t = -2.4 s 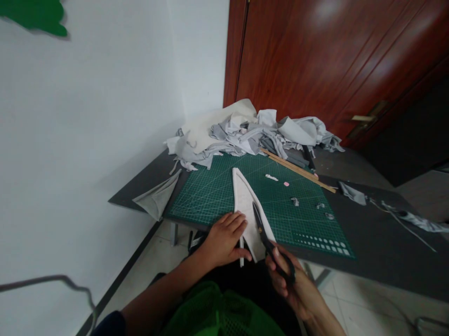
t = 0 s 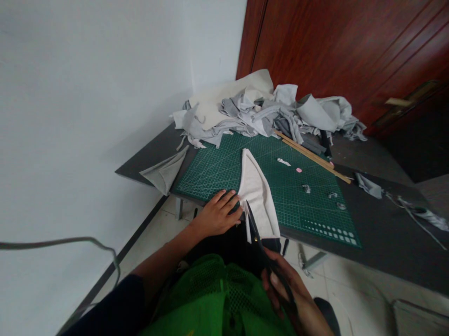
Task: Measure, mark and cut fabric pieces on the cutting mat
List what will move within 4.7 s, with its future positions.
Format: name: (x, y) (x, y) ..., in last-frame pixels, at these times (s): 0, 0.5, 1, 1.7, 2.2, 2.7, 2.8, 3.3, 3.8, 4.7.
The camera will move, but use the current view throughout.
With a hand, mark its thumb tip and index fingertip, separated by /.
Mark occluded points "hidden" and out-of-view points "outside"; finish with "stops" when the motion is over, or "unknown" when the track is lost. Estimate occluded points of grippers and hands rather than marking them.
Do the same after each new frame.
right hand: (269, 273)/(259, 250) (265, 265)/(257, 246) (264, 270)/(258, 247) (262, 270)/(258, 251) (259, 271)/(255, 249) unknown

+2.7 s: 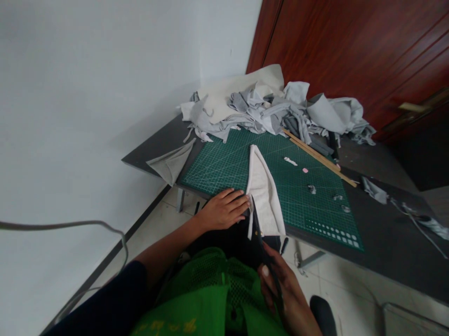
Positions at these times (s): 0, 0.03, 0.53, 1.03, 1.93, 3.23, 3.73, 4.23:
black scissors: (262, 246) (262, 246) (262, 247) (263, 248) (264, 248) (262, 242) (268, 252) (281, 218)
left hand: (244, 218)/(249, 205) (244, 218)/(249, 205) (244, 218)/(248, 206) (243, 219)/(249, 207) (244, 219)/(249, 206) (244, 218)/(249, 207) (244, 218)/(249, 206) (251, 233)/(249, 220)

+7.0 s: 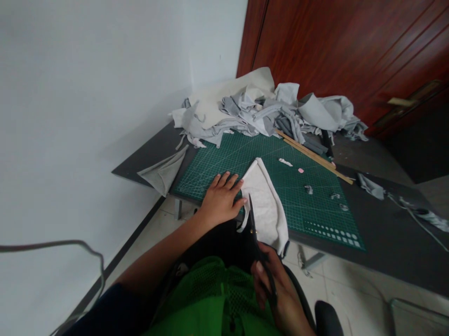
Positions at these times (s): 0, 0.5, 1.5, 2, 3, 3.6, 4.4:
black scissors: (257, 246) (256, 246) (256, 247) (256, 247) (258, 245) (252, 230) (253, 228)
right hand: (257, 261)/(255, 247) (254, 261)/(253, 247) (254, 261)/(252, 247) (253, 263)/(251, 246) (259, 258)/(256, 247) (251, 239)/(251, 230) (254, 237)/(254, 227)

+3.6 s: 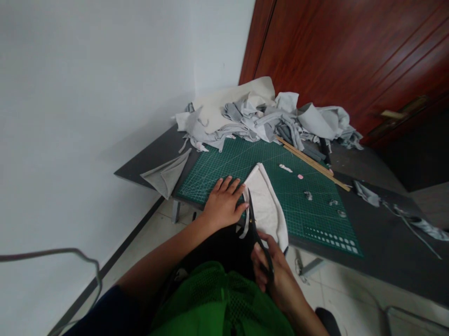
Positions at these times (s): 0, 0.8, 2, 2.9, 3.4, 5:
black scissors: (255, 234) (256, 233) (257, 233) (285, 230) (286, 242) hidden
white triangular fabric piece: (266, 208) (266, 207) (265, 208) (272, 215) (277, 217) (272, 217)
left hand: (247, 204)/(245, 187) (247, 205)/(245, 187) (247, 205)/(245, 187) (250, 230)/(257, 213) (278, 215)/(271, 210) (252, 215)/(253, 197)
right hand: (254, 243)/(253, 235) (257, 241)/(255, 232) (255, 243)/(253, 231) (293, 242)/(283, 235) (294, 254)/(281, 244) unknown

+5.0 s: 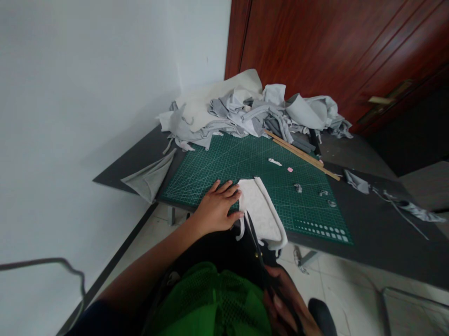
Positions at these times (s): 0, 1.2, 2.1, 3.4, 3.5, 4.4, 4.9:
black scissors: hidden (251, 244) (253, 245) (252, 237) (251, 233) (250, 228) (250, 228)

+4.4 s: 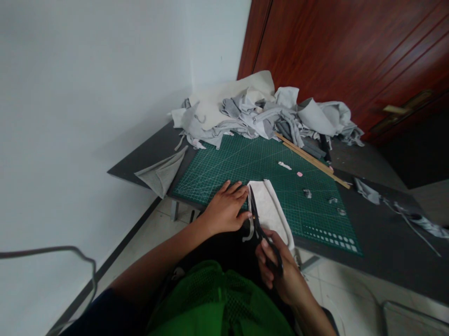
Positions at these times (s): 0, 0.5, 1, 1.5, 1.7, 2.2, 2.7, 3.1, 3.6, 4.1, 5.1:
black scissors: (260, 230) (260, 229) (259, 230) (257, 231) (258, 232) (259, 231) (259, 225) (256, 222) (254, 218) stops
left hand: (250, 214)/(250, 194) (250, 214)/(250, 194) (253, 213)/(251, 193) (253, 214)/(251, 193) (253, 213)/(250, 193) (250, 189)/(257, 184) (243, 187)/(248, 185) stops
right hand: (262, 240)/(258, 233) (266, 239)/(260, 233) (263, 240)/(258, 233) (260, 241)/(257, 234) (260, 239)/(257, 232) (263, 236)/(256, 230) (265, 232)/(257, 228) (261, 227)/(255, 224) (257, 223)/(252, 222) (256, 222)/(252, 220) (256, 222)/(252, 219)

